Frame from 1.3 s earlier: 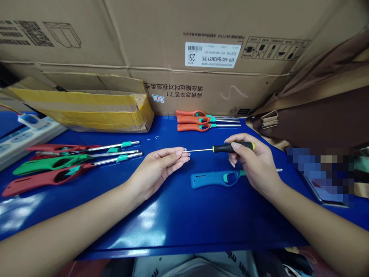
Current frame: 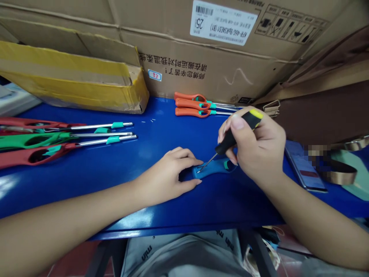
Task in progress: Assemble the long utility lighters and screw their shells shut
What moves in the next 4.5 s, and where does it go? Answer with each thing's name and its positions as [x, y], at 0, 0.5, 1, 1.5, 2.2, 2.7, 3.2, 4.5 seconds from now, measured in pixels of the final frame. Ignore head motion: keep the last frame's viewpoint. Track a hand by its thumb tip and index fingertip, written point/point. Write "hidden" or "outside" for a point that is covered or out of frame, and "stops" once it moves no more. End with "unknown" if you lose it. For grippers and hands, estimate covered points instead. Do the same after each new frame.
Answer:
black and yellow screwdriver: [228, 141] [225, 145] [224, 149] [224, 142] [229, 150] [228, 149] [228, 149] [226, 146]
right hand: [229, 113]/[229, 134] [226, 120]/[225, 138] [221, 131]/[223, 141] [221, 147]/[226, 106] [219, 152]/[222, 122] [235, 150]/[223, 112] [236, 149]/[225, 107] [240, 145]/[222, 113]

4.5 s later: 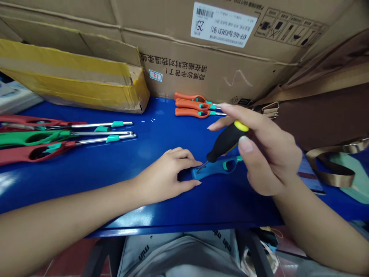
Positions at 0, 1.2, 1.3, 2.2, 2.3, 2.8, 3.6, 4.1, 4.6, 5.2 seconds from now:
black and yellow screwdriver: [222, 145] [224, 152] [222, 147] [219, 147] [217, 149] [219, 144] [221, 147] [227, 153] [221, 154] [218, 149]
blue utility lighter: [219, 167] [218, 169] [218, 167] [216, 168] [217, 168] [216, 168] [216, 167] [215, 171] [210, 170] [213, 169]
right hand: [236, 145]/[218, 113] [228, 153]/[217, 121] [237, 147]/[215, 113] [219, 147]/[211, 124] [221, 150]/[212, 120] [227, 147]/[215, 119] [222, 151]/[219, 125] [230, 155]/[218, 122] [225, 160]/[215, 131] [225, 151]/[212, 128]

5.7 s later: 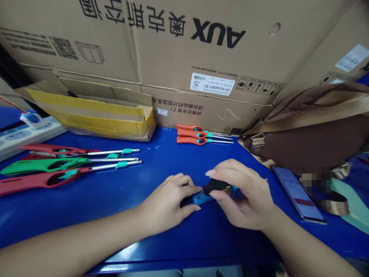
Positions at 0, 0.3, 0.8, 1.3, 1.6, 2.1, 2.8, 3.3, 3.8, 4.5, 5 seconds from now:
black and yellow screwdriver: [213, 186] [214, 177] [216, 180] [217, 175] [217, 176] [216, 176] [218, 174] [216, 180] [216, 174] [221, 168] [223, 164]
blue utility lighter: [205, 197] [212, 194] [208, 196] [210, 195] [210, 196] [211, 194] [212, 194] [214, 193] [214, 192] [214, 185] [202, 136]
left hand: [199, 208]/[203, 197] [199, 208]/[202, 197] [198, 207]/[203, 196] [199, 207]/[204, 192] [200, 207]/[205, 193] [201, 207]/[204, 194] [200, 206]/[204, 193] [201, 205]/[204, 194] [200, 205]/[201, 196] [194, 192]/[197, 178] [186, 140]/[187, 135]
right hand: [214, 190]/[206, 176] [217, 181]/[207, 160] [209, 183]/[206, 167] [210, 177]/[208, 161] [213, 178]/[207, 165] [214, 177]/[206, 167] [211, 178]/[208, 167] [218, 183]/[204, 166] [215, 175]/[205, 164] [231, 140]/[226, 145] [230, 141]/[228, 145]

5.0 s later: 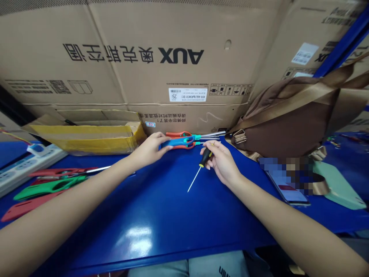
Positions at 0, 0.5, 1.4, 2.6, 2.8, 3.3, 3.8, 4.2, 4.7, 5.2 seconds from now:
black and yellow screwdriver: [203, 163] [194, 165] [207, 159] stops
blue utility lighter: [183, 142] [189, 136] stops
red utility lighter body: [35, 205] [35, 205] [128, 195] [189, 184] [190, 183] [187, 186] [187, 182] [182, 179] stops
red lighter shell half: hidden hidden hidden [188, 177] [186, 173] [185, 170] [195, 165] [187, 194] [187, 200] [187, 200]
metal nozzle tube with wires: hidden hidden [172, 190] hidden hidden hidden hidden hidden [224, 175] [226, 179]
teal lighter trigger: hidden hidden hidden [200, 186] [201, 183] [202, 184] [198, 181] [193, 177] [197, 178] [203, 182]
left hand: [173, 146]/[173, 142] [177, 137]/[175, 130] [164, 185]/[168, 174] [179, 184]/[183, 175] [176, 180]/[179, 166] [180, 188]/[183, 183] [181, 186]/[183, 180] [179, 184]/[177, 177] [181, 185]/[179, 180] [181, 184]/[179, 182]
right hand: [205, 143]/[206, 146] [200, 151]/[199, 152] [210, 162]/[208, 157] [196, 180]/[195, 178] [197, 170]/[197, 174] [200, 189]/[200, 186] [202, 171]/[202, 166] [199, 198]/[194, 189] [191, 180]/[194, 180] [196, 180]/[193, 179]

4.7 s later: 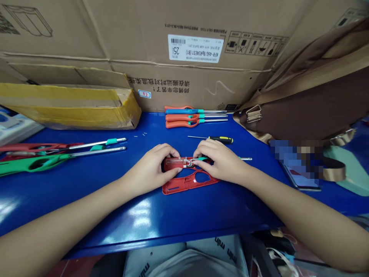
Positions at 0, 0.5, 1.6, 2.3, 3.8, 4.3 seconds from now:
red utility lighter body: [184, 163] [186, 162] [190, 159] [188, 151] stops
metal nozzle tube with wires: [245, 159] [250, 165] [205, 165] [206, 158] [217, 159] [217, 156]
clear lighter fuel tank: [175, 162] [173, 164] [174, 171] [180, 173] [183, 170] [183, 170]
teal lighter trigger: [201, 159] [207, 164] [210, 172] [209, 161] [212, 152] [210, 152]
left hand: [182, 167]/[180, 161] [182, 166]/[180, 164] [180, 173]/[180, 167] [177, 167]/[177, 162] [181, 189]/[182, 182] [180, 185]/[181, 181]
right hand: [194, 161]/[196, 162] [199, 161]/[195, 161] [203, 163]/[202, 163] [210, 157]/[207, 157] [221, 151]/[221, 153] [222, 159]/[221, 158]

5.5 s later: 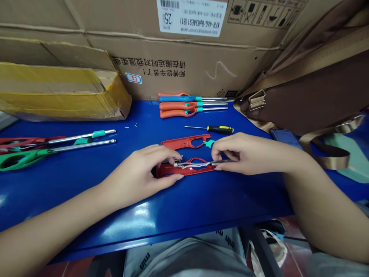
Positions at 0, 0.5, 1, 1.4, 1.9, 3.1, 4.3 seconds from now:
metal nozzle tube with wires: [216, 163] [216, 167] [212, 166] [210, 164] [200, 170] [190, 169] [207, 167]
left hand: [180, 173]/[180, 159] [179, 177]/[182, 167] [178, 175]/[181, 168] [178, 175]/[180, 165] [186, 179]/[191, 165] [183, 171]/[189, 172] [180, 164]/[182, 159]
right hand: [217, 168]/[220, 166] [222, 166]/[222, 171] [216, 169]/[222, 169] [217, 164]/[217, 168] [200, 169]/[207, 180] [192, 174]/[196, 178] [216, 167]/[217, 171]

